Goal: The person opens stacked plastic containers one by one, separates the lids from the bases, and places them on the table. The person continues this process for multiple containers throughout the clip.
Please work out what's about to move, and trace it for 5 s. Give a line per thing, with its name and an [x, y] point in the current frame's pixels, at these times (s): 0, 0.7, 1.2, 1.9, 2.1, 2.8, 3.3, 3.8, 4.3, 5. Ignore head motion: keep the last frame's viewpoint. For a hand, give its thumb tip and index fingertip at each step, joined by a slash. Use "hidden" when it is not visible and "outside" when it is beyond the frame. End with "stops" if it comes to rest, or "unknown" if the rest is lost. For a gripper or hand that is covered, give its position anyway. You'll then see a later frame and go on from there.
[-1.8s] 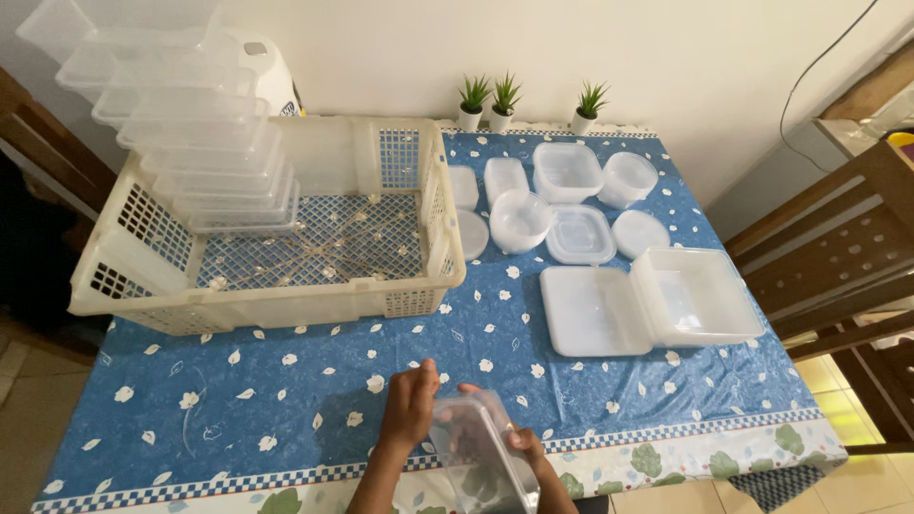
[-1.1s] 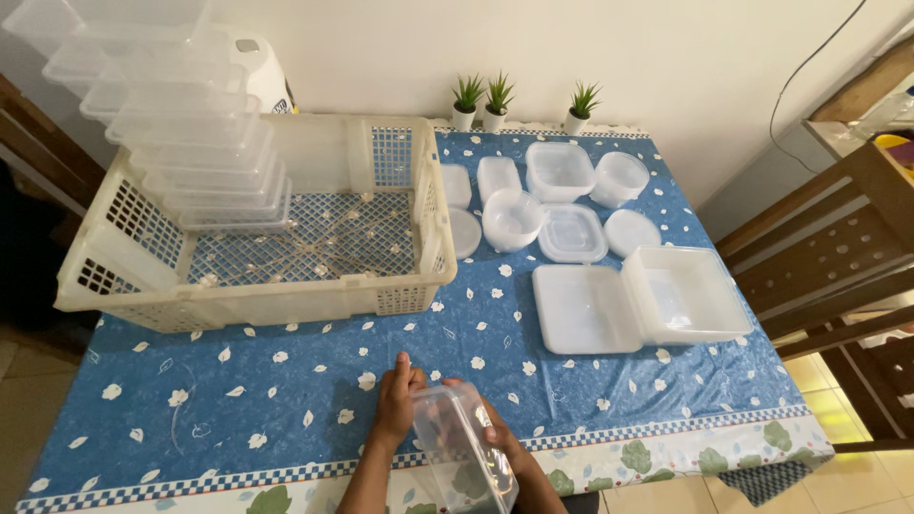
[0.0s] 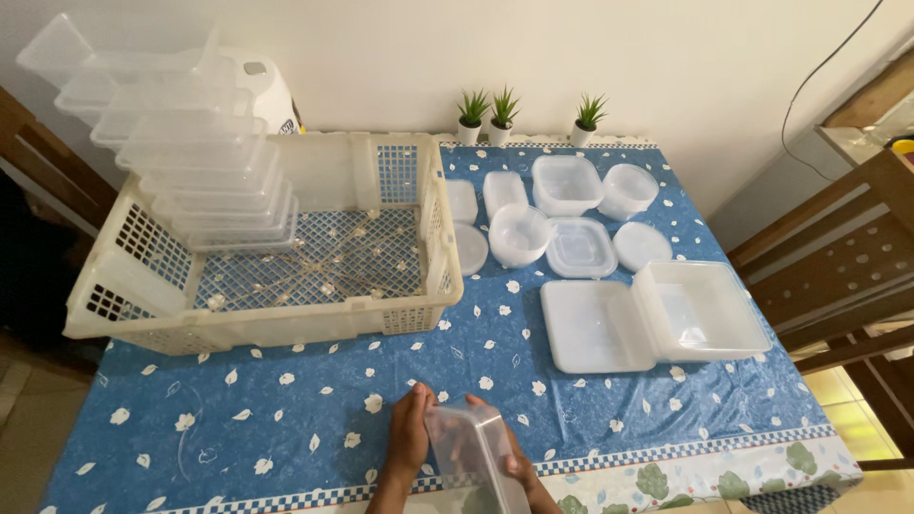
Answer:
clear rectangular container base: [478, 463] [476, 460] [483, 458] [485, 462] [492, 456] [509, 445] [499, 475] [504, 487] [488, 486] [486, 483]
clear rectangular lid: [467, 463] [470, 461] [483, 458] [485, 461] [490, 457] [510, 444] [496, 477] [501, 490] [486, 487] [483, 485]
left hand: [412, 384]/[427, 415] [407, 384]/[425, 420] [426, 398]/[444, 432] [428, 402]/[444, 445] [428, 402]/[437, 443] [436, 398]/[443, 443] [426, 393]/[426, 434] [462, 396]/[449, 431] [436, 387]/[429, 426] [401, 384]/[406, 429]
right hand: [503, 455]/[475, 400] [515, 457]/[480, 393] [533, 451]/[496, 378] [534, 454]/[478, 396] [543, 453]/[491, 390] [566, 453]/[520, 381] [573, 427]/[479, 398] [569, 460]/[471, 428] [569, 485]/[462, 423] [556, 486]/[468, 422]

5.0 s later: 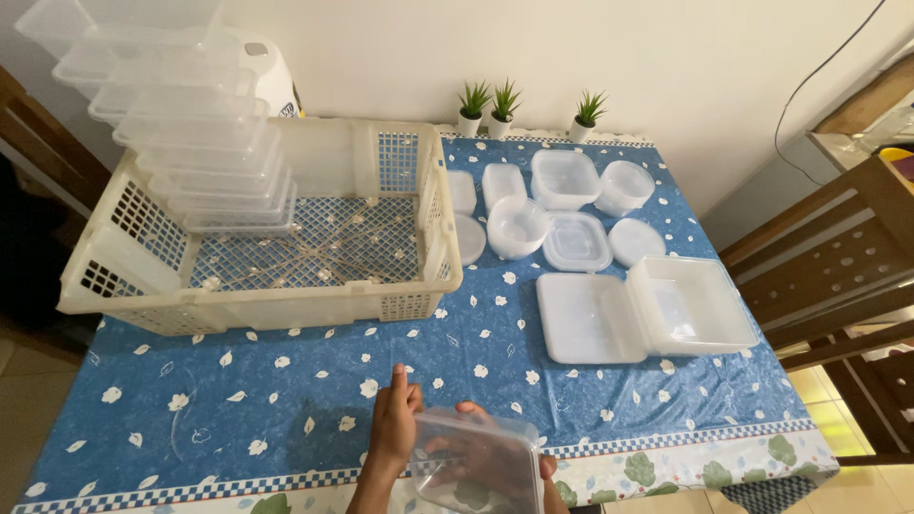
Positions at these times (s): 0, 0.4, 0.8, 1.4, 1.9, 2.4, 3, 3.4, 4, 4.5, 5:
clear rectangular container base: [478, 464] [477, 463] [485, 460] [490, 455] [504, 411] [539, 391] [535, 401] [537, 402] [515, 362] [518, 324] [518, 324]
clear rectangular lid: [474, 467] [473, 466] [480, 463] [481, 457] [422, 475] [344, 458] [318, 462] [328, 444] [402, 389] [410, 379] [411, 382]
left hand: [396, 367]/[399, 412] [385, 370]/[405, 410] [398, 371]/[418, 410] [402, 378]/[419, 420] [323, 395]/[369, 414] [283, 369]/[318, 390] [260, 375]/[257, 376] [312, 405]/[299, 403] [430, 417]/[407, 374] [436, 400]/[415, 361] [440, 405]/[416, 366]
right hand: [547, 468]/[462, 406] [546, 469]/[465, 403] [556, 470]/[473, 390] [562, 469]/[484, 385] [568, 454]/[513, 370] [577, 433]/[567, 377] [548, 435]/[591, 411] [547, 450]/[584, 409] [515, 423]/[528, 406] [526, 376]/[534, 362] [538, 377]/[533, 367]

